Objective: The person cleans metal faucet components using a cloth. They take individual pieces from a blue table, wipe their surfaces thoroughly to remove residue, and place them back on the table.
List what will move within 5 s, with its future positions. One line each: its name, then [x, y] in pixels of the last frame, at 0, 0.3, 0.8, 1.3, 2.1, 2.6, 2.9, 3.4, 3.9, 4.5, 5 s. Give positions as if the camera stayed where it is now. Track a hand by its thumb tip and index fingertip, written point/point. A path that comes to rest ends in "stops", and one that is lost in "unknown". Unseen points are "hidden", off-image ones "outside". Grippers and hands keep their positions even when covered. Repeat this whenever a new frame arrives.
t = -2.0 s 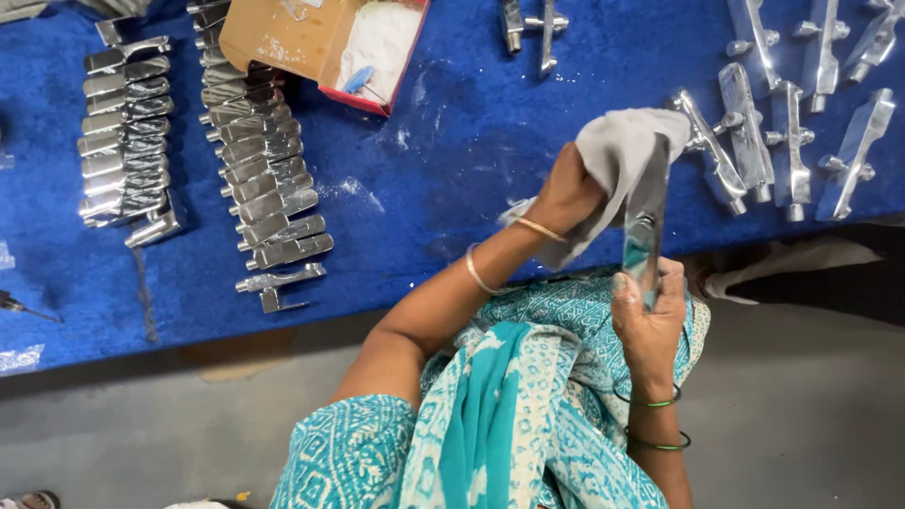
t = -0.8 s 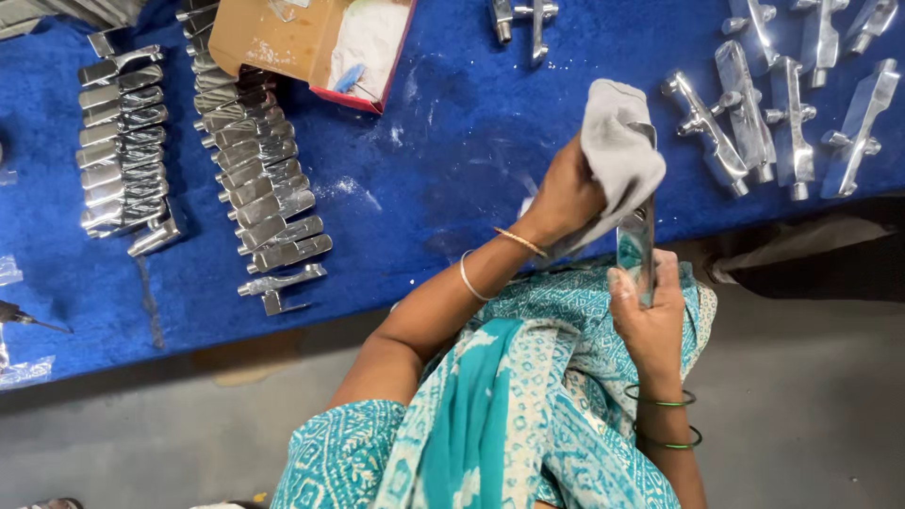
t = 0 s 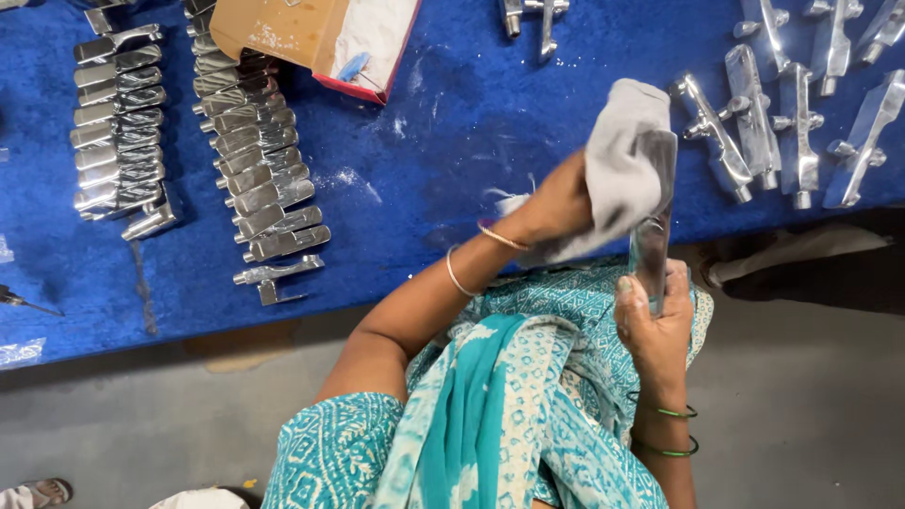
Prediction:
light grey cloth: [622, 163] [609, 158] [603, 145] [599, 136] [607, 161] [595, 169] [592, 171] [566, 170] [595, 204] [593, 211] [536, 169]
long chrome faucet body: [652, 221] [632, 227] [632, 219] [615, 221] [634, 230] [623, 235] [633, 233] [618, 226] [626, 196] [627, 196] [627, 213]
left hand: [612, 187]/[622, 143] [592, 151]/[607, 126] [600, 150]/[609, 143] [600, 155]/[601, 125] [610, 183]/[622, 163] [595, 183]/[601, 162] [582, 189]/[596, 167] [568, 180]/[576, 164] [611, 220]/[603, 213] [616, 189]/[608, 189] [565, 161]/[575, 166]
right hand: [621, 282]/[637, 273] [608, 280]/[630, 266] [618, 273]/[646, 241] [593, 287]/[621, 245] [618, 294]/[636, 283] [610, 288]/[633, 279] [638, 291]/[651, 277] [627, 288]/[618, 275] [601, 266]/[634, 233] [621, 264]/[646, 218] [647, 273]/[658, 228]

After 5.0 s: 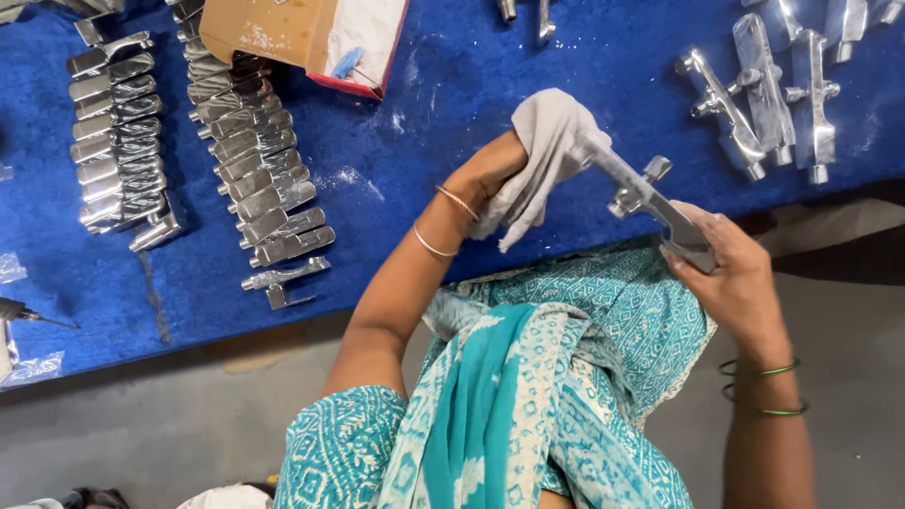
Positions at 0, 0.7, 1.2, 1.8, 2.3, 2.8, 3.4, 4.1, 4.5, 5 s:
light grey cloth: [543, 148] [567, 215] [578, 148] [606, 215] [607, 222] [581, 211] [560, 180] [595, 193] stops
long chrome faucet body: [639, 191] [638, 155] [693, 142] [665, 156] [667, 155] [619, 167] [604, 218] [604, 235] [601, 232] [592, 239]
left hand: [573, 139]/[584, 143] [588, 203]/[607, 181] [580, 174]/[581, 154] [632, 197]/[634, 193] [627, 219]/[632, 205] [590, 196]/[599, 204] [572, 184]/[560, 176] [590, 189]/[580, 178] [592, 176]/[585, 176] [595, 181]/[584, 182]
right hand: [663, 253]/[673, 205] [640, 183]/[619, 164] [688, 174]/[685, 157] [689, 176]/[666, 189] [697, 173]/[672, 190] [609, 209]/[629, 168] [600, 238]/[597, 252] [589, 245]/[582, 269] [589, 246]/[580, 269] [579, 251]/[571, 274]

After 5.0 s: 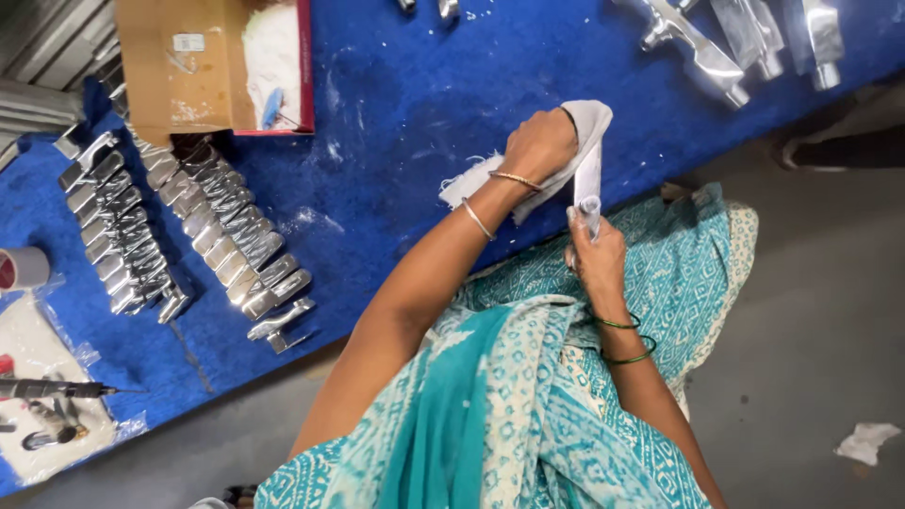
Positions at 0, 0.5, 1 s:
left hand: [574, 125]/[567, 127] [570, 135]/[565, 136] [565, 138]/[559, 144]

